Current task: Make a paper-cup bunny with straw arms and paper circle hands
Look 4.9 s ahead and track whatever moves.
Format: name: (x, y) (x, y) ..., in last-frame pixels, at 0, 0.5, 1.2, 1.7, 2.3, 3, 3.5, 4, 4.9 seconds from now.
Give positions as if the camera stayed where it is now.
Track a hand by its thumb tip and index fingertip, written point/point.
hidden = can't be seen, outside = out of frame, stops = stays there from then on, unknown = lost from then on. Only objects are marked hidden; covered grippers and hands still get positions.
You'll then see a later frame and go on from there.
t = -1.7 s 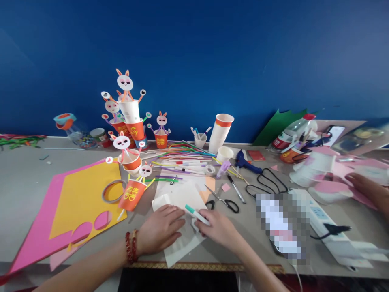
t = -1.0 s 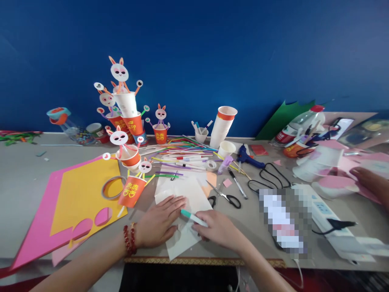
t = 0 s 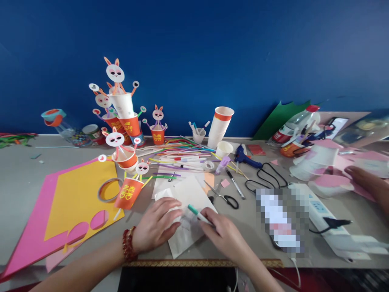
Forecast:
white marker with teal ends: (200, 216) (192, 242) (200, 218) (197, 200) (192, 196) (176, 170) hidden hidden hidden
white acrylic marker with black tip: hidden hidden hidden hidden hidden hidden hidden (191, 183) (255, 202)
left hand: (180, 223)/(186, 213) (190, 246)/(180, 240) (186, 215)/(181, 218) (182, 204)/(182, 205) (179, 201)/(179, 205) (180, 200)/(182, 202) (181, 203)/(185, 206) (175, 195)/(176, 182) (173, 219)/(161, 227)
right hand: (203, 220)/(202, 223) (192, 244)/(197, 251) (198, 216)/(196, 215) (229, 178)/(226, 179) (191, 183)/(188, 184) (183, 169)/(178, 166) (194, 169)/(191, 169) (193, 183)/(192, 182) (234, 195)/(237, 203)

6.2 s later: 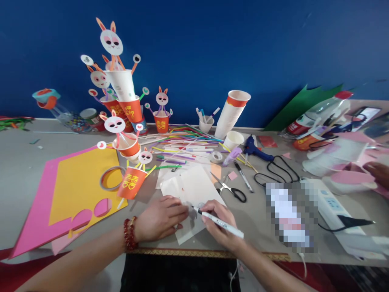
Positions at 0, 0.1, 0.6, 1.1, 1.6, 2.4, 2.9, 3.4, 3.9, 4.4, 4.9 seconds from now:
white acrylic marker with black tip: (220, 222) (224, 221) (241, 208) (226, 217) (220, 214) (222, 244) (226, 237) (216, 254) (226, 239) hidden hidden
black-handled scissors: (226, 187) (226, 187) (231, 186) (237, 187) stops
left hand: (180, 226)/(190, 216) (180, 227)/(190, 216) (182, 227)/(190, 216) (180, 226)/(191, 216) (182, 225)/(190, 217) (185, 223)/(185, 227) (188, 224)/(188, 227) (187, 248)/(188, 247) (202, 238)/(198, 240) (170, 147)/(170, 147) (182, 141)/(182, 139)
right hand: (207, 213)/(204, 212) (209, 206)/(204, 200) (228, 199)/(221, 189) (211, 208)/(205, 203) (205, 208)/(204, 209) (202, 230)/(197, 234) (204, 228)/(201, 231) (213, 266)/(203, 247) (220, 225)/(206, 240) (217, 195)/(210, 192) (211, 201)/(205, 202)

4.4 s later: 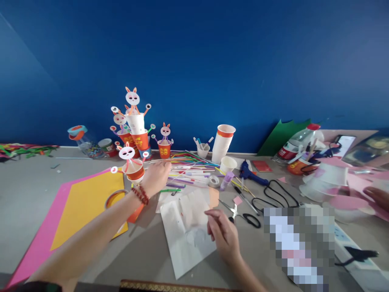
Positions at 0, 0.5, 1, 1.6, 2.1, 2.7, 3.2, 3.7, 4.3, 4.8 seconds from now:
white marker with teal ends: hidden hidden hidden hidden hidden (193, 187) (221, 222) (220, 223) hidden hidden
left hand: (170, 171)/(170, 171) (181, 166)/(181, 164) (176, 161)/(182, 165) (178, 181)/(179, 184) (180, 184)/(182, 186) (198, 189)/(200, 187) (207, 225)/(203, 225) (205, 228)/(201, 231) (185, 175)/(186, 175) (214, 146)/(214, 140)
right hand: (211, 218)/(205, 215) (207, 223)/(201, 225) (204, 224)/(200, 228) (199, 223)/(197, 230) (198, 223)/(196, 230) (202, 223)/(201, 210) (213, 217)/(213, 223) (212, 218)/(208, 224) (204, 215)/(201, 210) (198, 221)/(195, 219)

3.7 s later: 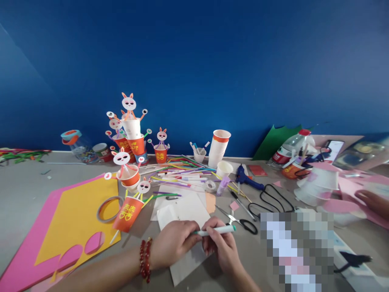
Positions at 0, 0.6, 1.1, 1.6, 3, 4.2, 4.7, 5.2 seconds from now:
white acrylic marker with purple tip: hidden hidden hidden (200, 137) (221, 232) (207, 233) stops
left hand: (201, 237)/(198, 240) (181, 180)/(182, 180) (211, 150)/(211, 145) (200, 137)/(203, 135) (180, 251)/(178, 250) (178, 254)/(185, 242) stops
right hand: (209, 225)/(205, 232) (200, 223)/(198, 217) (195, 228)/(191, 226) (196, 229)/(192, 225) (211, 227)/(207, 230) (195, 233)/(196, 238) stops

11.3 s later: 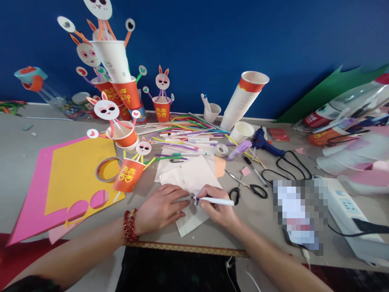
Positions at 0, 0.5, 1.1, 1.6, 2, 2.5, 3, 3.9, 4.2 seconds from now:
white acrylic marker with purple tip: (215, 200) (220, 214) (216, 198) stops

